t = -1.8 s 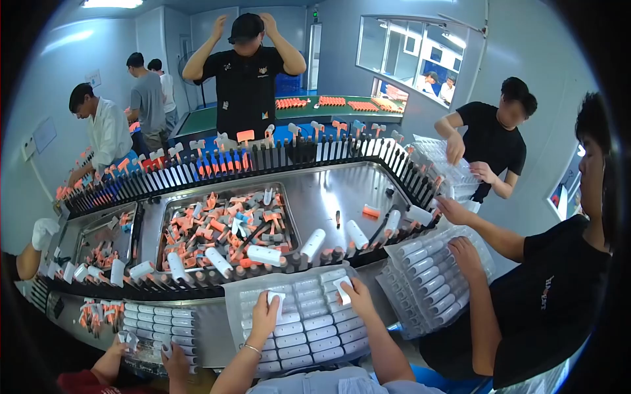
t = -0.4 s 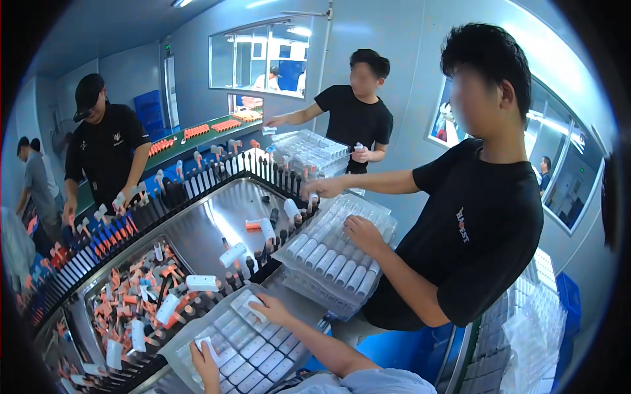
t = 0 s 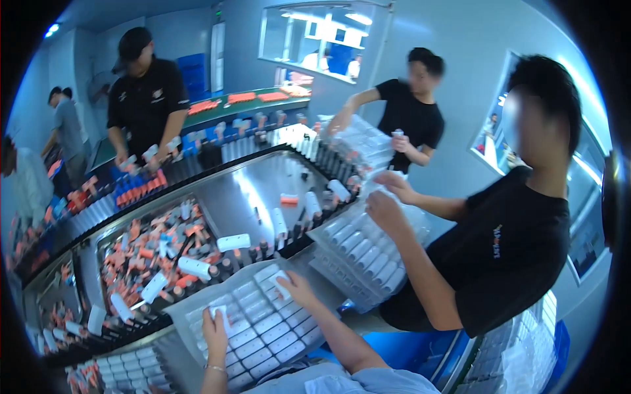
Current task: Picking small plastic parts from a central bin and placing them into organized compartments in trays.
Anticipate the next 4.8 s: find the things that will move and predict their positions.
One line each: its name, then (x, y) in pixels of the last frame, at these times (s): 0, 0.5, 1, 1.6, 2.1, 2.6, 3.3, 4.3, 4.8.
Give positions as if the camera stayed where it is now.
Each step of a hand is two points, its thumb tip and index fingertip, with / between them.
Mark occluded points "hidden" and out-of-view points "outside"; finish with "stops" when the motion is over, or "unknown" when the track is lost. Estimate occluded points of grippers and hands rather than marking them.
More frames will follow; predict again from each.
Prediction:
white plastic shell: (219, 316) (194, 377) (207, 341) (216, 316) (232, 318) (229, 318) (234, 307) (227, 312) (226, 312)
left hand: (217, 312)/(215, 307) (179, 382)/(212, 371) (165, 389)/(153, 382) (208, 309)/(218, 309) (230, 314)/(226, 308) stops
right hand: (278, 279)/(276, 275) (283, 278)/(281, 280) (280, 275)/(279, 277) (277, 277)/(275, 279) (278, 276)/(277, 278) (277, 277)/(275, 278) (343, 204)/(335, 205) (338, 222)/(332, 204) (308, 221)/(288, 198)

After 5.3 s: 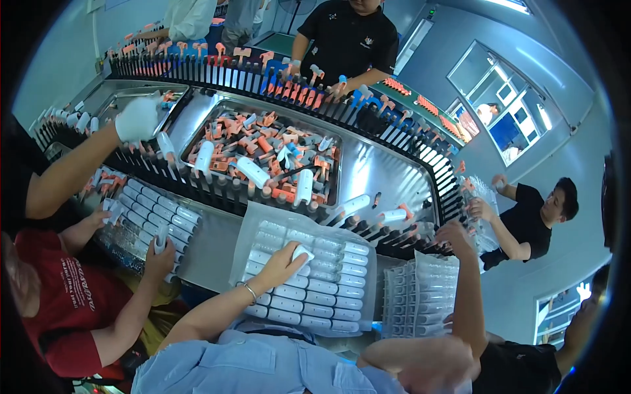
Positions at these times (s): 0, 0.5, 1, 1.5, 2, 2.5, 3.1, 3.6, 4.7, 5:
white plastic shell: (302, 254) (293, 253) (301, 254) (286, 248) (282, 256) (275, 253) stops
white plastic shell: hidden hidden hidden hidden hidden (342, 255) (404, 234) (375, 199) hidden hidden
left hand: (300, 256)/(295, 246) (298, 255)/(294, 244) (306, 258)/(301, 247) (292, 251)/(286, 239) (285, 253)/(283, 245) (278, 249)/(278, 243) (282, 249)/(281, 242) (279, 252)/(278, 243) (279, 243)/(282, 245) (276, 236)/(281, 245)
right hand: (427, 243)/(425, 239) (384, 221)/(387, 205) (314, 192)/(330, 195) (290, 200)/(294, 185) (305, 289)/(311, 281) (341, 261)/(348, 252) (402, 228)/(407, 232) (371, 203)/(383, 198) (300, 280)/(303, 272) (282, 276)/(287, 266)

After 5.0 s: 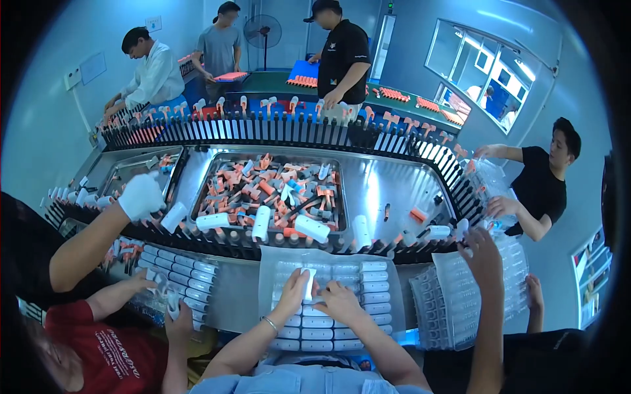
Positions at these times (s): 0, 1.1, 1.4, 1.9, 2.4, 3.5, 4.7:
white plastic shell: (309, 283) (321, 286) (320, 285) (320, 283) (312, 280) (321, 254) (400, 224)
white plastic shell: hidden (460, 230) (433, 225) hidden hidden hidden hidden
left hand: (305, 271)/(311, 278) (323, 283)/(322, 281) (322, 284)/(319, 279) (321, 281)/(318, 276) (310, 270)/(317, 277) (321, 247)/(321, 243) (402, 230)/(395, 220)
right hand: (317, 307)/(322, 297) (459, 233)/(467, 223) (430, 231)/(437, 220) (389, 214)/(395, 219) (341, 316)/(343, 310) (366, 295)/(369, 288) (352, 301)/(355, 295)

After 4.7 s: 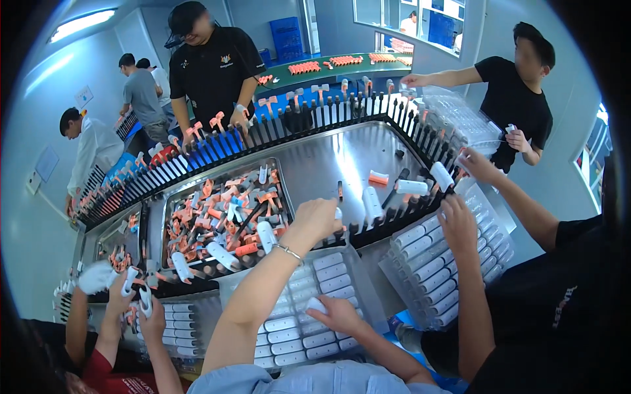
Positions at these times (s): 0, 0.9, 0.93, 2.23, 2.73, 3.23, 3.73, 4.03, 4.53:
white plastic shell: (317, 306) (327, 300) (327, 301) (330, 293) (398, 202) (316, 214) hidden hidden hidden
left hand: (340, 221)/(330, 212) (245, 250)/(233, 245) (247, 267)/(237, 261) (280, 294)/(271, 287) (282, 297)/(271, 287) (282, 296)/(272, 286) (283, 287)/(277, 279) (266, 279)/(265, 271) (271, 279)/(266, 271)
right hand: (307, 312)/(316, 301) (318, 301)/(324, 295) (320, 301)/(325, 295) (323, 296)/(330, 286) (390, 219)/(386, 203) (304, 219)/(314, 211) (257, 231)/(260, 216) (288, 305)/(286, 296) (284, 323)/(283, 306)

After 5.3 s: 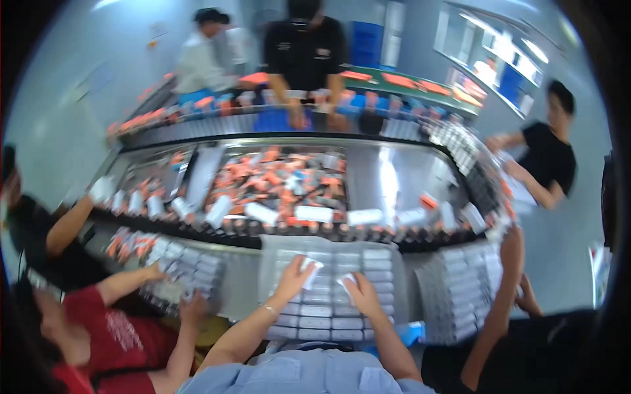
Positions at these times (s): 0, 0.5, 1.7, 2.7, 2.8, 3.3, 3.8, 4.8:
white plastic shell: (311, 270) (321, 262) (323, 265) (339, 266) (344, 244) (304, 194) hidden hidden
white plastic shell: (347, 284) (357, 277) (357, 278) (345, 283) (346, 284) (346, 287) (379, 265) (451, 222)
left hand: (314, 263)/(310, 258) (330, 259)/(325, 255) (330, 259)/(327, 258) (345, 263)/(338, 252) (351, 247)/(340, 231) (326, 204)/(310, 196) (287, 238)/(279, 224) (298, 303)/(298, 293)
right hand: (350, 281)/(350, 275) (351, 280)/(357, 270) (350, 279)/(354, 271) (338, 286)/(345, 280) (340, 285)/(347, 279) (340, 287)/(346, 279) (371, 271)/(380, 256) (445, 216)/(454, 214)

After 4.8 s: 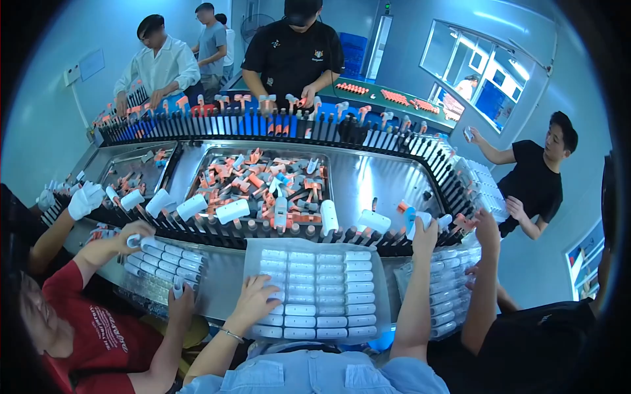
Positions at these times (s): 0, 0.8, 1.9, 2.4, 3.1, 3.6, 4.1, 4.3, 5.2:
white plastic shell: hidden (272, 283) (291, 277) stops
white plastic shell: hidden hidden (359, 253) (422, 233) (382, 207) hidden hidden hidden hidden
left hand: (277, 303)/(276, 293) (269, 279)/(267, 270) (298, 277)/(293, 270) (299, 280)/(293, 273) stops
right hand: (416, 217)/(424, 216) (350, 240)/(356, 235) (365, 256)/(368, 246) (430, 223)/(432, 227) (378, 207)/(386, 204) (328, 222)/(344, 205) (351, 271)/(353, 263) (350, 271)/(353, 261) (350, 204)/(360, 205)

